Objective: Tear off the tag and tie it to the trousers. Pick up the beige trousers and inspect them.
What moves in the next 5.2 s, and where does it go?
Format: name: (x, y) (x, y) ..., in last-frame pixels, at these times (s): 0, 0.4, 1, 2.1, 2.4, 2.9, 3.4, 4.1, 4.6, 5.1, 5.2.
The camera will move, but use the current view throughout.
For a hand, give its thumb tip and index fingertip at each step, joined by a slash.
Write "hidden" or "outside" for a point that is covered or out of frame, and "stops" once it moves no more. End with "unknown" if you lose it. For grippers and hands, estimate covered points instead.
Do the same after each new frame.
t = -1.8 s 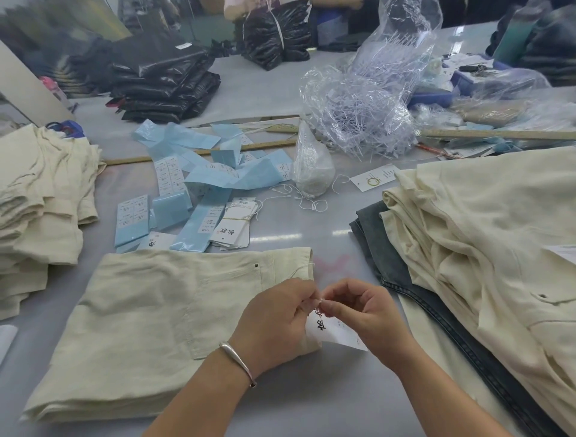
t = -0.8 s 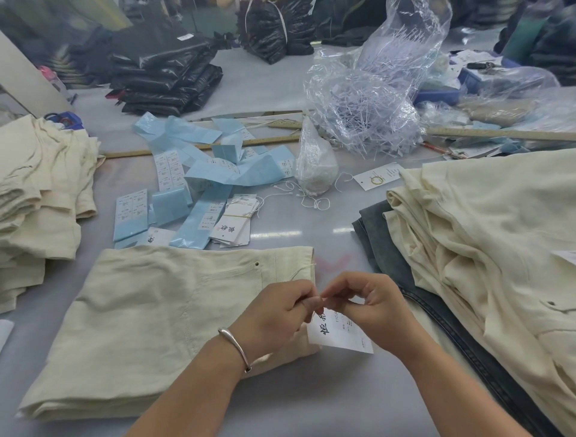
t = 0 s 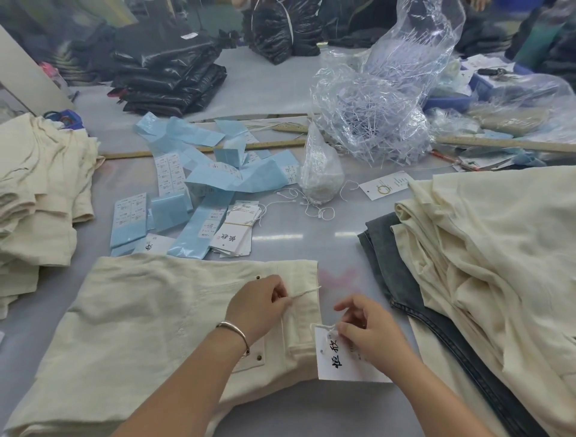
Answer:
beige trousers: (176, 338) (176, 338) (153, 353) hidden hidden outside (445, 357) stops
white hang tag: (347, 358) (348, 357) outside outside outside outside hidden hidden hidden hidden hidden
beige trousers: (32, 160) (32, 160) (32, 160) (32, 160) (32, 160) (32, 160) (32, 160) (32, 160) outside outside outside
left hand: (290, 298)/(286, 297) (245, 212)/(244, 199) (117, 327)/(88, 317) (182, 244)/(215, 204) outside (528, 287)/(523, 269) (339, 291)/(348, 296) outside outside outside outside
right hand: (340, 326)/(335, 313) (345, 322)/(337, 313) (283, 297)/(318, 267) (575, 419)/outside unknown

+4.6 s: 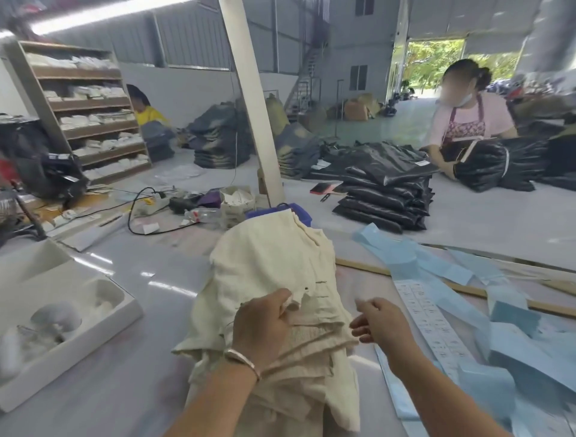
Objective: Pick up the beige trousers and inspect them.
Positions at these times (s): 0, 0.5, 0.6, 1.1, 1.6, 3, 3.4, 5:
beige trousers: (270, 270) (271, 280) (274, 283) (279, 317) (297, 342) hidden hidden outside
left hand: (289, 297)/(290, 291) (251, 297)/(241, 301) (251, 283)/(245, 283) (245, 308)/(244, 306) (247, 306)/(256, 294) unknown
right hand: (354, 300)/(356, 314) (290, 288)/(317, 294) (298, 303)/(316, 295) (305, 322)/(306, 318) (350, 335)/(326, 319) unknown

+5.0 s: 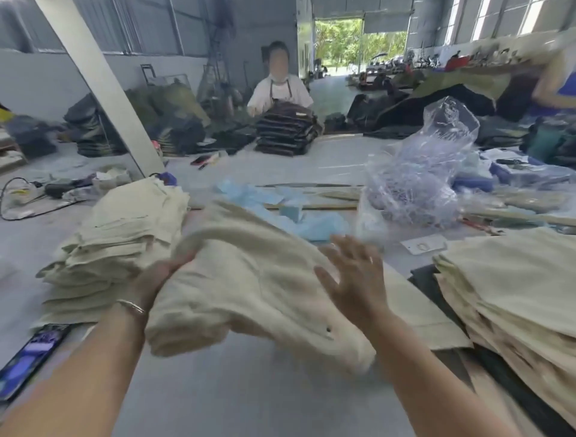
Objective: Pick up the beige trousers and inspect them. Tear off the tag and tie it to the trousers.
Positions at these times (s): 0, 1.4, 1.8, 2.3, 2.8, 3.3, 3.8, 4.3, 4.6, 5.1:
beige trousers: (275, 288) (287, 340) (294, 350) (290, 366) stops
white hang tag: hidden hidden hidden (292, 259) (292, 259) (295, 260) (291, 255) (287, 234) (284, 231) (291, 252)
banded stack of hang tags: hidden (295, 261) (295, 261) (295, 258) (294, 258) (296, 259) (292, 249) (298, 266) (287, 243) (287, 243)
left hand: (203, 259)/(205, 264) (224, 297)/(230, 301) (271, 278)/(267, 279) (257, 283)/(253, 267) (285, 280)/(285, 266) (289, 275)/(292, 274) (284, 258)/(286, 257) (293, 272)/(292, 275) (280, 245)/(288, 246) (289, 252)/(281, 249)
right hand: (316, 265)/(318, 245) (325, 318)/(316, 302) (305, 289)/(316, 290) (283, 280)/(289, 265) (294, 293)/(296, 281) (297, 285)/(297, 277) (289, 257)/(293, 258) (294, 239)/(293, 238) (304, 233)/(305, 228) (289, 251)/(290, 251)

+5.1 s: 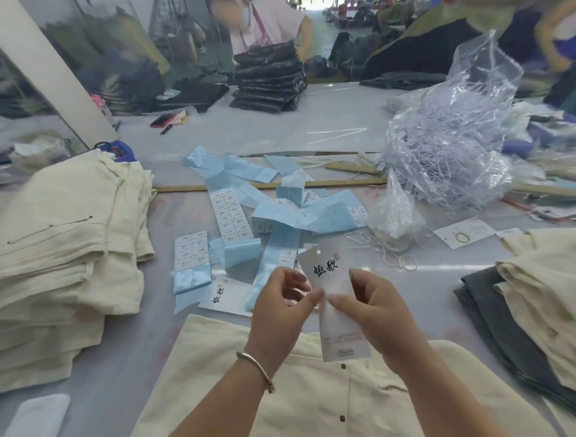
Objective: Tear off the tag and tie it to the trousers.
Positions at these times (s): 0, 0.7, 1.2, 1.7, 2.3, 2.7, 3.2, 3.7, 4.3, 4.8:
white hang tag: (333, 302) (350, 351) (352, 345) (307, 287) (327, 292) (330, 281) (309, 263) (297, 268) (300, 281) (301, 265)
blue sticker backing strip: (276, 257) (276, 257) (276, 257) (276, 257) (279, 264) (278, 266) (265, 258) (269, 270) (273, 262) (272, 261)
small white sticker label: hidden hidden hidden hidden (281, 274) (281, 274) (278, 265) (278, 274) (282, 280) (261, 258)
left hand: (321, 288)/(308, 283) (363, 338)/(343, 335) (356, 317)/(351, 324) (306, 298)/(311, 309) (284, 284)/(256, 260) (279, 284)/(254, 267) (274, 275)/(264, 255) (265, 259)/(245, 237) (279, 263)/(277, 261) (253, 253)/(250, 251)
right hand: (328, 296)/(326, 293) (331, 343)/(351, 333) (353, 326)/(351, 333) (311, 314)/(300, 277) (328, 283)/(320, 274) (335, 287)/(323, 273) (293, 252)/(296, 261) (284, 257)/(285, 260) (285, 262)/(287, 263) (292, 249)/(292, 264)

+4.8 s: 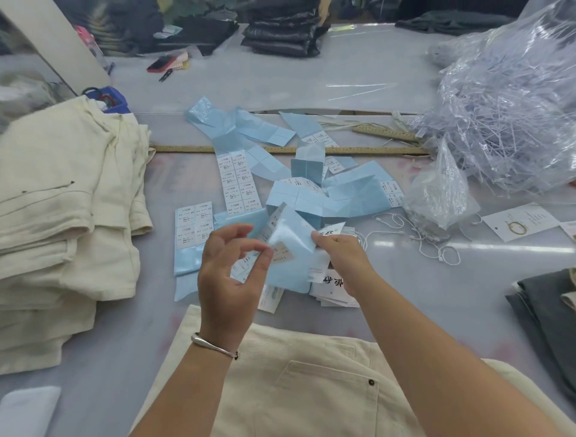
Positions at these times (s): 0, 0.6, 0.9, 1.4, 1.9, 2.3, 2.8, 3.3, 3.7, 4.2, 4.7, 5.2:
white hang tag: (324, 257) (410, 344) (455, 415) (481, 435) (477, 429) outside (438, 416) (381, 370) (353, 330) (342, 321) (419, 357) outside
small white sticker label: (278, 252) (377, 330) (424, 374) (440, 384) (432, 365) (449, 374) (413, 384) (367, 355) (341, 325) (330, 319) (401, 347) (432, 417)
white tag string: hidden hidden hidden hidden hidden hidden hidden (373, 247) (373, 247) (366, 241) (449, 364) (459, 362)
left hand: (269, 247)/(265, 245) (376, 339)/(377, 322) (439, 393)/(437, 363) (463, 401)/(463, 381) (486, 436)/(441, 368) (462, 430)/(451, 381) (431, 395)/(411, 385) (374, 347)/(373, 340) (341, 333)/(346, 314) (332, 328)/(340, 307) (410, 344)/(427, 349) (445, 404)/(452, 392)
right hand: (313, 235)/(312, 252) (416, 372)/(395, 281) (450, 433)/(418, 303) outside/(439, 308) outside/(451, 307) (465, 434)/(442, 323) (408, 340)/(405, 341) (421, 311)/(419, 310) (373, 265)/(370, 256) (357, 238)/(358, 242) (448, 348)/(442, 365) (433, 406)/(422, 403)

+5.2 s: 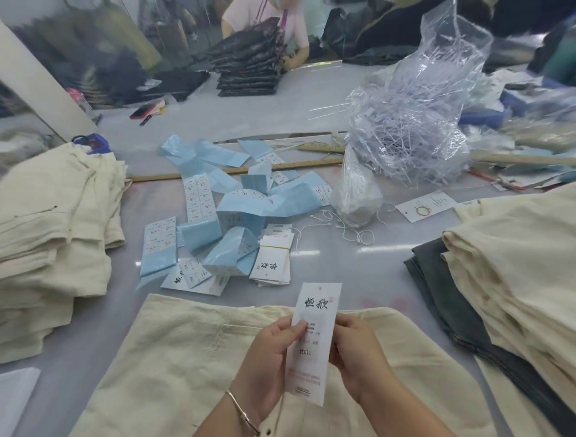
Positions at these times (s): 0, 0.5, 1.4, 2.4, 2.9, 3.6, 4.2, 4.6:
beige trousers: (229, 369) (229, 369) (229, 369) (259, 393) (237, 399) (218, 407) (222, 399) (226, 400)
white hang tag: (312, 342) (299, 350) (312, 365) (452, 359) (414, 376) (389, 392) stops
small white sticker label: (311, 341) (298, 352) hidden hidden hidden hidden hidden hidden
white tag string: (321, 293) (329, 291) (317, 306) (484, 266) (331, 371) (323, 429) (332, 436) (334, 427)
left hand: (309, 322)/(323, 319) (294, 337)/(301, 338) (290, 306)/(308, 318) (369, 420)/(332, 390) (293, 385)/(305, 385) (286, 410)/(301, 417) (305, 432)/(301, 436) (288, 406)/(306, 375)
right hand: (309, 331)/(299, 327) (328, 296)/(332, 298) (309, 316)/(313, 326) (489, 249)/(482, 248) (327, 367)/(330, 380) (313, 430)/outside outside/(304, 436) (320, 436)/(318, 435)

